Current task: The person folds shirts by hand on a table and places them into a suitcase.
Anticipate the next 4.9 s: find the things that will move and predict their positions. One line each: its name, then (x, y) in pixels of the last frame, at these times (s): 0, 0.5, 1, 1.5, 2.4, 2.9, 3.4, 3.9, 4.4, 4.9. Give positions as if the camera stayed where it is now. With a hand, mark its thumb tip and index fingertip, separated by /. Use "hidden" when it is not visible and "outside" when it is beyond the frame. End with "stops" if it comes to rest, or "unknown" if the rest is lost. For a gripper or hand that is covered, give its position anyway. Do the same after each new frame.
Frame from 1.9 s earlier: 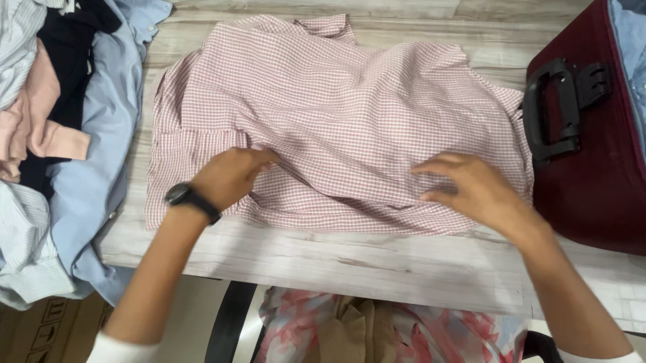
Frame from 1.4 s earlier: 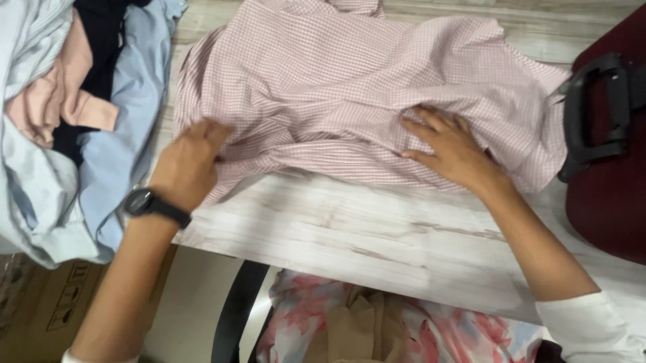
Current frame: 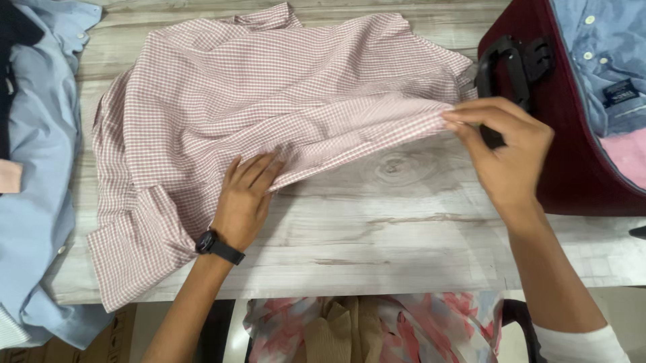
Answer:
pink checked shirt: (278, 116) (289, 129) (291, 145) (243, 141) (242, 148) (243, 153) (245, 158) (261, 156) (262, 157) (273, 157)
left hand: (274, 191)/(281, 160) (297, 221)/(324, 201) (355, 155)/(354, 117) (261, 148)/(259, 116) (355, 126)/(354, 128) (301, 129)/(312, 114) (312, 115)/(320, 114) (429, 175)/(439, 158) (417, 239)/(397, 215) (441, 238)/(440, 227)
right hand: (452, 123)/(451, 115) (498, 188)/(498, 177) (452, 197)/(458, 180) (354, 197)/(352, 157) (402, 105)/(419, 79) (421, 86)/(433, 84) (422, 136)/(444, 93) (455, 123)/(467, 100) (437, 126)/(451, 99) (447, 129)/(462, 98)

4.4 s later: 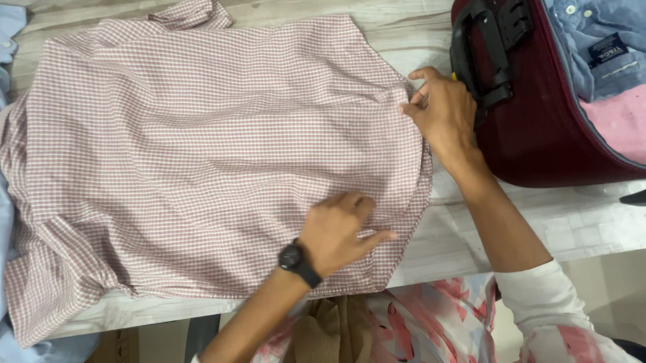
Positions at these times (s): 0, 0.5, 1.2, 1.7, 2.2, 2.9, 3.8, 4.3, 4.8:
pink checked shirt: (217, 161) (228, 161) (236, 116) (235, 118) (227, 134) (221, 106) (225, 120) (233, 134) (238, 140)
left hand: (388, 231)/(368, 207) (413, 228)/(411, 215) (62, 125)/(55, 106) (106, 121)/(68, 97) (226, 236)/(224, 223) (156, 148)/(160, 146) (188, 172)/(181, 139) (117, 226)/(73, 201) (86, 241)/(67, 231)
right hand: (402, 108)/(413, 78) (411, 111)/(423, 77) (327, 79)/(339, 35) (337, 117)/(343, 81) (376, 214)/(357, 181) (399, 117)/(402, 110) (329, 148)/(334, 111) (231, 188)/(220, 147) (224, 208)/(209, 171)

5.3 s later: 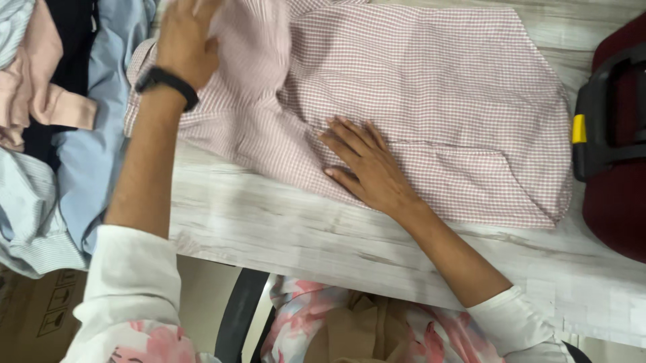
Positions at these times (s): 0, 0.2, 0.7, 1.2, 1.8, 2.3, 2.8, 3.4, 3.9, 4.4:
pink checked shirt: (353, 111) (356, 110) (350, 112) (336, 119) (338, 143) (334, 153) (327, 163) (338, 135) (331, 144) (328, 147)
left hand: (208, 39)/(208, 13) (189, 79)/(172, 47) (119, 79)/(115, 90) (129, 151)/(114, 158) (311, 121)/(299, 88) (318, 105)/(323, 82) (276, 21)/(265, 15) (195, 91)/(193, 89) (288, 120)/(297, 104) (271, 142)/(273, 123)
right hand: (326, 173)/(321, 136) (326, 171)/(321, 138) (327, 170)/(322, 139) (341, 180)/(341, 138) (420, 154)/(426, 117) (458, 131)/(461, 105) (473, 77)/(477, 59) (517, 110)/(524, 97) (505, 150)/(501, 136) (446, 142)/(439, 123)

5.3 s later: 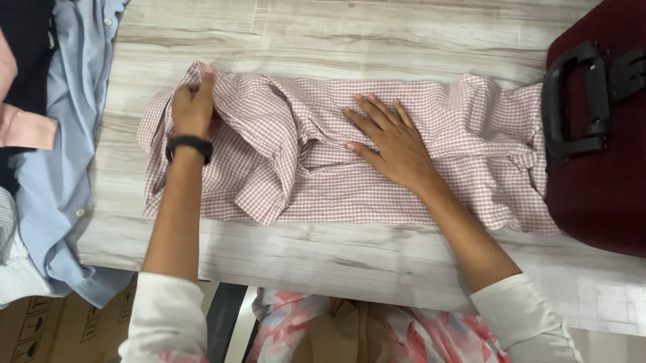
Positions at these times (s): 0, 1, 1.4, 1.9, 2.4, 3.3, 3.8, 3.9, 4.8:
pink checked shirt: (348, 151) (350, 151) (353, 158) (349, 159) (357, 157) (339, 156) (283, 152) (277, 154) (275, 155)
left hand: (207, 72)/(207, 89) (211, 150)/(207, 108) (196, 151)/(212, 125) (181, 128)/(191, 115) (196, 108)/(199, 78) (365, 148)/(358, 111) (266, 144)/(264, 111) (263, 142)/(256, 111) (345, 163)/(333, 121)
right hand: (347, 146)/(346, 110) (349, 146)/(361, 113) (274, 215)/(282, 207) (288, 134)/(294, 132) (345, 124)/(351, 68) (406, 129)/(420, 89) (357, 157)/(360, 131) (383, 154)/(386, 133) (485, 147)/(497, 124)

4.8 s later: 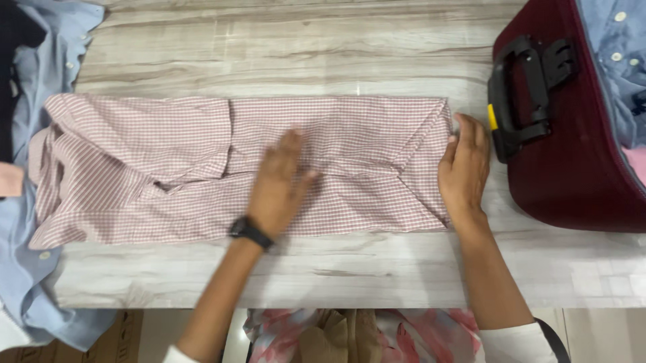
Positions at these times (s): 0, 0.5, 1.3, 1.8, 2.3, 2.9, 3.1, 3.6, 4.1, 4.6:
pink checked shirt: (247, 169) (246, 176) (286, 180) (277, 182) (273, 180) (274, 182) (272, 181) (271, 178) (270, 181) (350, 176)
left hand: (314, 170)/(299, 132) (407, 184)/(395, 151) (299, 157)/(336, 156) (325, 190)/(340, 189) (298, 194)/(281, 168) (293, 225)/(292, 210) (279, 208)/(279, 208) (303, 192)/(288, 172) (341, 193)/(327, 158) (398, 178)/(391, 146)
right hand: (446, 140)/(455, 118) (411, 156)/(411, 139) (372, 152)/(369, 116) (376, 186)/(380, 156) (360, 189)/(360, 163) (374, 186)/(375, 159) (368, 189)/(371, 163) (342, 217)/(343, 178) (409, 190)/(446, 162) (442, 183)/(441, 158)

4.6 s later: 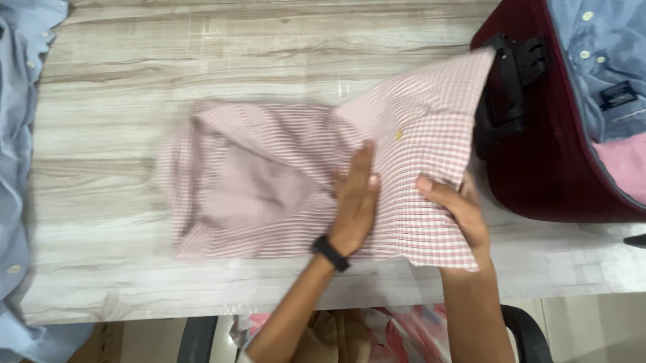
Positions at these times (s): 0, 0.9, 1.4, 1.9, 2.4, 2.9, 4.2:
pink checked shirt: (328, 176) (352, 170) (342, 173) (326, 201) (335, 221) (363, 78) (357, 159)
left hand: (376, 177)/(368, 145) (274, 185)/(251, 163) (337, 198)/(319, 159) (277, 174)/(268, 142) (267, 168)/(259, 148) (238, 111)/(253, 111) (279, 166)/(275, 165)
right hand: (417, 180)/(416, 156) (310, 165)/(307, 119) (329, 135)/(317, 109) (373, 161)/(374, 152) (384, 163)/(392, 153) (448, 140)/(446, 131) (419, 149)/(443, 135)

